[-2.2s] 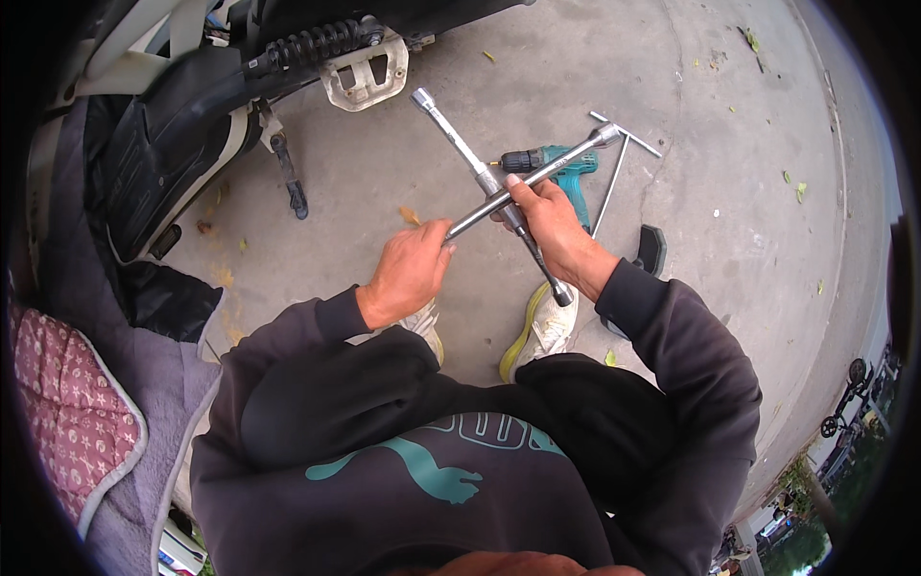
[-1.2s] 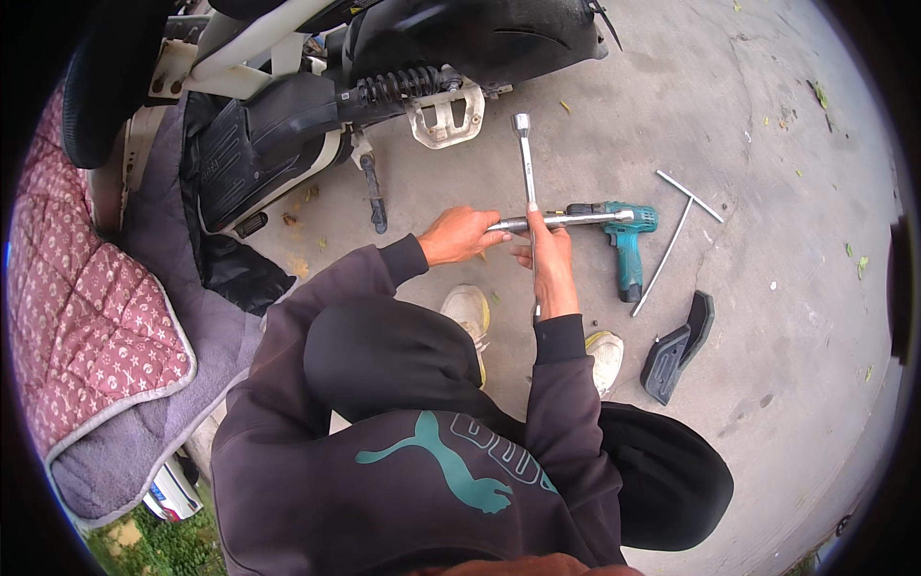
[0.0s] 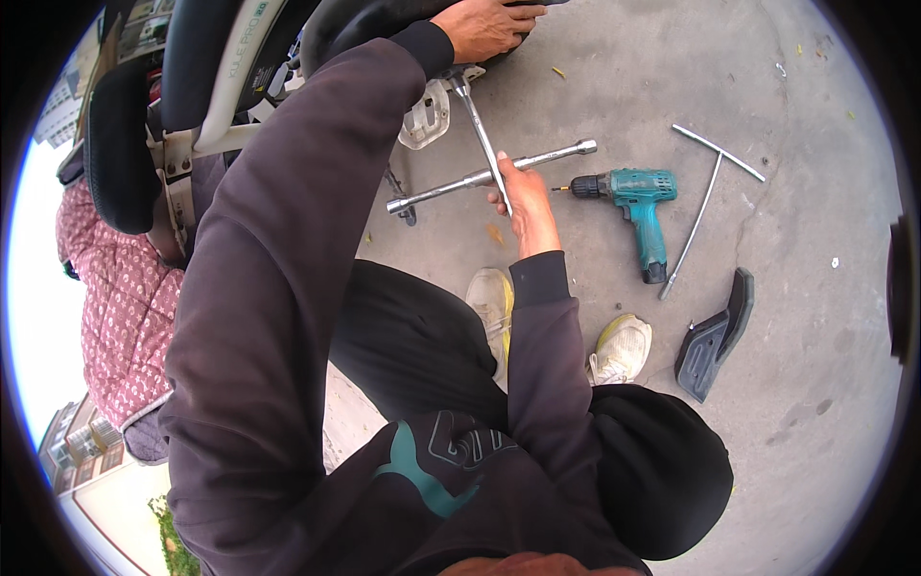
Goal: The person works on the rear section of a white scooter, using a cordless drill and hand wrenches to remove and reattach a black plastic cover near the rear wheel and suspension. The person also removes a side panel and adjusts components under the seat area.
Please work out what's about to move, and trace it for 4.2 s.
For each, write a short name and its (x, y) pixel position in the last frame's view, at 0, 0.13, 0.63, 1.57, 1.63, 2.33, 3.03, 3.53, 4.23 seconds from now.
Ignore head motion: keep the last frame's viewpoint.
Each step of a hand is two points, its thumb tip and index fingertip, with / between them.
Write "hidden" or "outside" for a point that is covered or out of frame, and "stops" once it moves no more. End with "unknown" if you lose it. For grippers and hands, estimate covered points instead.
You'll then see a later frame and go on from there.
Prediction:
chrome folding cross wrench: (494, 174) (494, 177) (504, 180) (545, 187) (538, 185) (531, 179) (518, 167) (509, 162) (513, 177)
left hand: (509, 48)/(509, 36) (508, 70)/(509, 54) (438, 214)/(415, 216) (466, 214)/(461, 216) (466, 213)/(461, 214) (513, 190)/(513, 163) (523, 175)/(528, 167) (526, 167)/(515, 165) (519, 201)/(504, 202)
right hand: (501, 154)/(493, 173) (500, 159)/(493, 173) (603, 142)/(575, 149) (635, 154)/(616, 156) (632, 151)/(613, 154) (599, 121)/(591, 145) (570, 99)/(572, 116) (564, 102)/(562, 119) (560, 96)/(562, 114)

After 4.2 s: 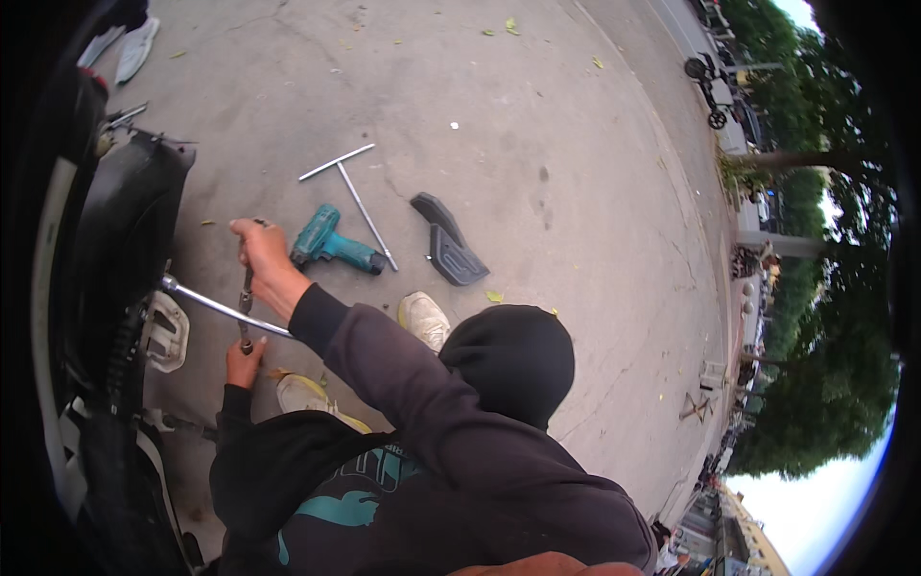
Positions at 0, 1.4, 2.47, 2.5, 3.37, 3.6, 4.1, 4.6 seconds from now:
chrome folding cross wrench: (245, 318) (242, 311) (252, 309) (254, 309) (260, 290) (252, 298) (250, 298) (255, 309)
left hand: (259, 338)/(252, 351) (243, 328)/(226, 331) (258, 319)/(268, 291) (259, 320)/(271, 289) (264, 295)/(270, 287) (246, 306)/(267, 285) (251, 311)/(263, 284) (245, 307)/(259, 291)
right hand: (233, 221)/(243, 232) (278, 341)/(265, 340) (294, 333)/(279, 316) (294, 330)/(280, 318) (303, 331)/(304, 299) (302, 343)/(306, 337) (301, 350)/(300, 341) (300, 351)/(302, 334)

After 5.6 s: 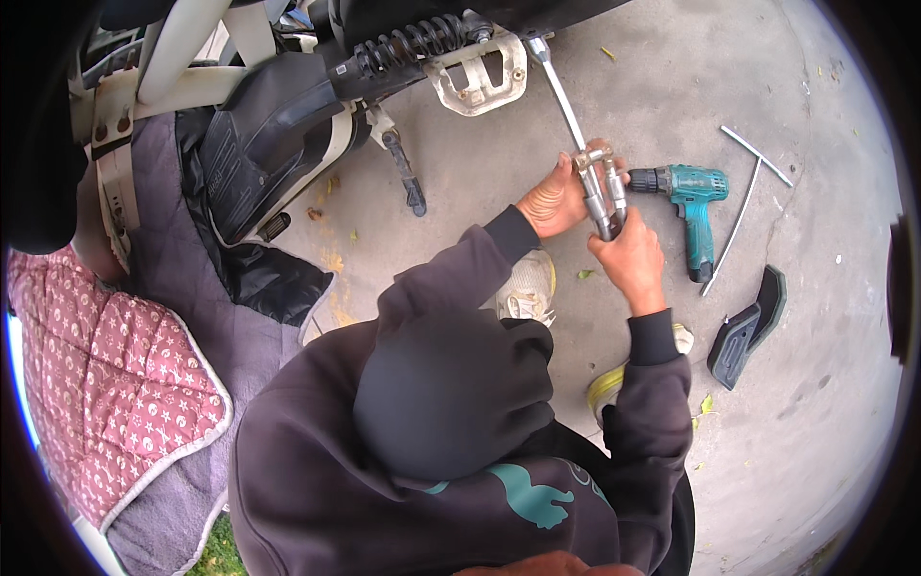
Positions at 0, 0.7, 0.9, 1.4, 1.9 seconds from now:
chrome folding cross wrench: (587, 156) (619, 250) stops
left hand: (563, 158)/(614, 149) (591, 166)/(592, 153) (604, 27)/(604, 23) outside outside
right hand: (599, 238)/(617, 228) (603, 162)/(600, 140) (583, 77)/(570, 73) (528, 42)/(500, 46) (508, 35)/(489, 49)

